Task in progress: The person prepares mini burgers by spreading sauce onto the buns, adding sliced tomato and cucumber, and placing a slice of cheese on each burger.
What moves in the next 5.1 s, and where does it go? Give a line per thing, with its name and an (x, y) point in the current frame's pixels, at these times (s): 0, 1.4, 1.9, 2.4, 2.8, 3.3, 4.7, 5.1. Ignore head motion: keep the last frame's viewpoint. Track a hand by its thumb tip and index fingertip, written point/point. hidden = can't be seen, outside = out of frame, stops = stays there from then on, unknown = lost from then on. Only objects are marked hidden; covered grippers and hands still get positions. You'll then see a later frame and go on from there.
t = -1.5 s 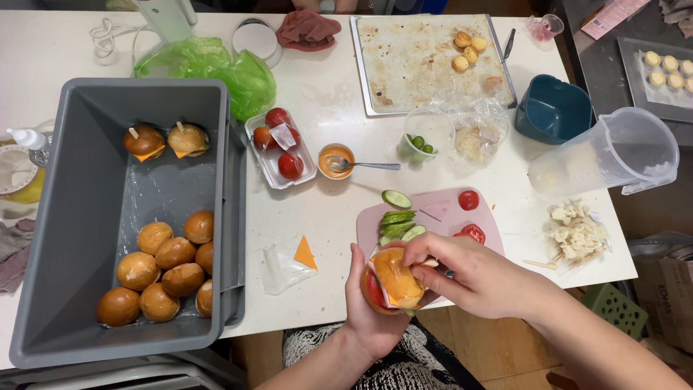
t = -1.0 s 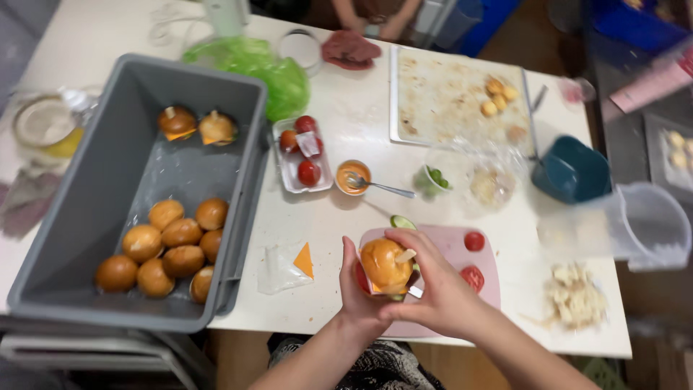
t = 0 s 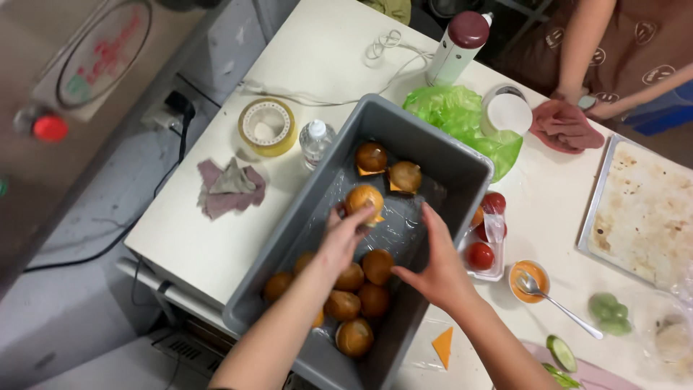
assembled mini burger with golden bun: (364, 203) (347, 183) (348, 184) (352, 185) (385, 198) (431, 197) hidden hidden
assembled mini burger with pale bun: (404, 178) (404, 178) (404, 175) (398, 169) stops
left hand: (369, 208)/(354, 198) (349, 187)/(339, 185) (349, 188)/(340, 186) (352, 189)/(346, 187) (378, 201)/(378, 199) (434, 201)/(428, 197) outside/(545, 385) (473, 360)/(463, 344)
right hand: (394, 270)/(425, 203) (365, 188)/(367, 179) (418, 189)/(433, 192) (403, 181)/(417, 179) (432, 182)/(455, 169) (506, 314)/(513, 290) outside outside

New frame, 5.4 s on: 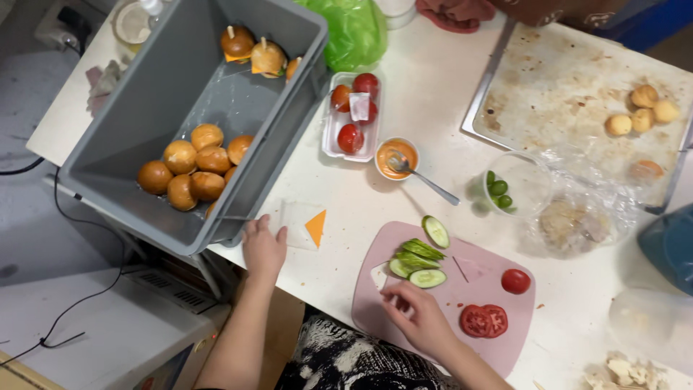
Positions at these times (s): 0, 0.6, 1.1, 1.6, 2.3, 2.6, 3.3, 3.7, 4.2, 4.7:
triangular cheese slice: (315, 227) (312, 218) (317, 234) (313, 228) (326, 241) (323, 240) (329, 262) (340, 261) (375, 278) (436, 307)
clear plastic cheese wrapper: (300, 224) (307, 220) (324, 239) (323, 233) (325, 237) (321, 230) (318, 261) (309, 259) (312, 213) (287, 205)
left hand: (283, 229)/(265, 215) (315, 243)/(307, 226) (294, 222)/(289, 206) (294, 227)/(300, 211) (279, 205)/(280, 211) (281, 208)/(282, 215) (303, 235)/(303, 242) (296, 229)/(300, 235) (297, 189)/(303, 192) (286, 210)/(248, 191)
right hand: (387, 304)/(385, 293) (311, 225)/(314, 223) (340, 217)/(332, 224) (345, 223)/(331, 229) (357, 237)/(355, 232) (327, 244)/(343, 232) (332, 256)/(329, 249) (343, 252)/(338, 246) (378, 270)/(373, 261) (444, 302)/(436, 292)

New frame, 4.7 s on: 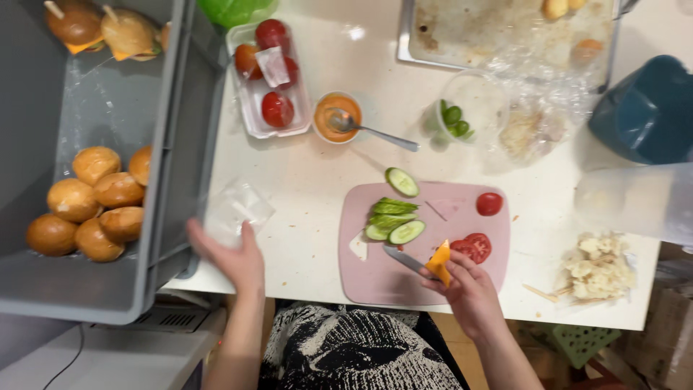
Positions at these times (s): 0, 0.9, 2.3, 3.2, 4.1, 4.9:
triangular cheese slice: (440, 262) (440, 205) (438, 205) (438, 204) (441, 203) (444, 208)
left hand: (246, 222)/(188, 219) (267, 216)/(252, 202) stops
right hand: (451, 262)/(438, 251) (442, 207)/(438, 201) (441, 204)/(435, 200) (441, 207)/(436, 198) (445, 204)/(439, 194) (460, 197)/(455, 192)

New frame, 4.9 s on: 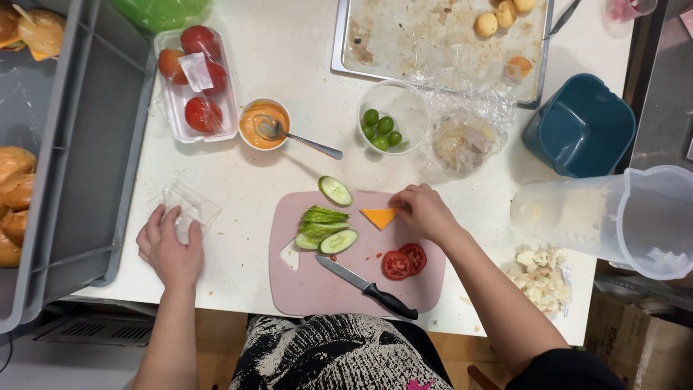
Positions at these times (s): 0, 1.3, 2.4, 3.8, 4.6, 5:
sliced burger bun: hidden (26, 182) (26, 182) outside (354, 299) (300, 267)
left hand: (198, 226)/(182, 212) (294, 240)/(292, 229) (221, 321)/(219, 288) outside (356, 335)/(354, 267) (280, 266)/(295, 237)
right hand: (399, 210)/(394, 205) (382, 155)/(386, 118) (352, 274)/(355, 255) (343, 326)/(348, 307) (374, 317)/(367, 280) (311, 289)/(320, 264)

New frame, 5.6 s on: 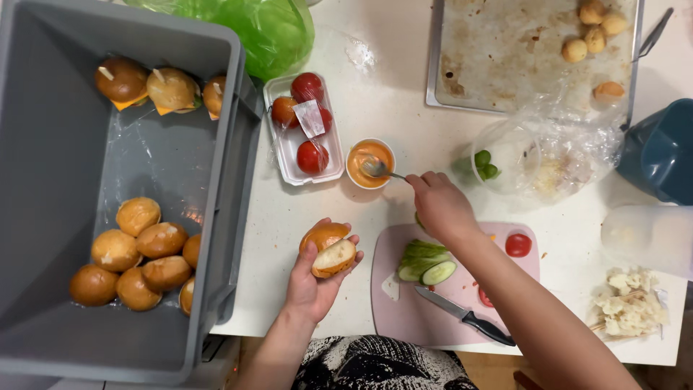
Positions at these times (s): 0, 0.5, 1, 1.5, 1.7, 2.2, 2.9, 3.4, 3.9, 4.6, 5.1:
sliced burger bun: (329, 248) (326, 242) (326, 237) (363, 256) (373, 268) (389, 294) (388, 328) (388, 333) (388, 325) (383, 339) (392, 353)
metal spoon: (396, 175) (396, 179) (413, 199) (438, 271) (442, 293) (432, 333) (441, 379) (456, 368) (431, 364) (439, 364) (471, 381)
left hand: (307, 243)/(326, 223) (298, 232)/(325, 215) (293, 227)/(322, 210) (329, 243)/(364, 226) (343, 259)/(380, 239) (366, 291)/(399, 266) (366, 365)/(406, 295) (361, 373)/(406, 300) (354, 359)/(402, 293) (337, 384)/(398, 304) outside/(411, 320)
right hand: (420, 196)/(410, 177) (415, 189)/(414, 188) (431, 214)/(422, 216) (471, 289)/(461, 281) (479, 308)/(471, 301) outside/(476, 332) outside/(487, 374) outside/(505, 375) outside/(480, 368) (483, 375)/(474, 373) outside

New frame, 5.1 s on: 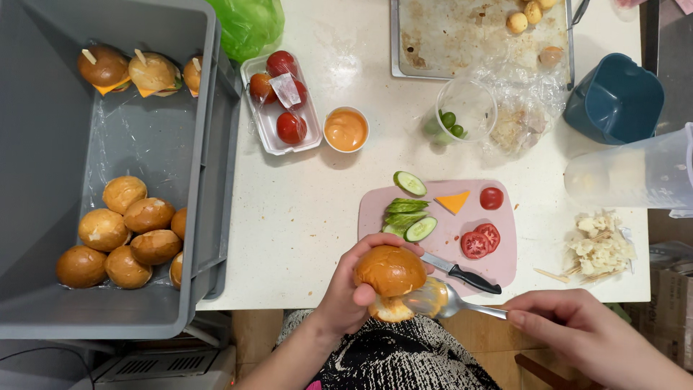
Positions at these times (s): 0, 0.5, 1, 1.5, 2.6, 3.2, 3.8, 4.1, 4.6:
sliced burger bun: (390, 278) (392, 265) (385, 260) (386, 263) (301, 215) (337, 210) (362, 234) (364, 235) (347, 228)
metal spoon: (466, 305) (453, 299) (429, 291) (435, 294) (383, 149) (424, 234) (424, 282) (419, 274) (416, 259)
left hand: (359, 297)/(403, 244) (371, 286)/(403, 229) (362, 277)/(392, 225) (356, 274)/(393, 225) (266, 221)/(299, 185) (297, 209)/(335, 177) (332, 236)/(373, 201) (334, 243)/(375, 202) (321, 236)/(356, 196)
right hand: (515, 321)/(505, 320) (549, 368)/(512, 314) (525, 357)/(489, 302) (540, 358)/(490, 300) (402, 157)/(398, 161) (459, 246)/(446, 248) (511, 324)/(472, 278) (505, 329)/(464, 277) (511, 304)/(462, 254)

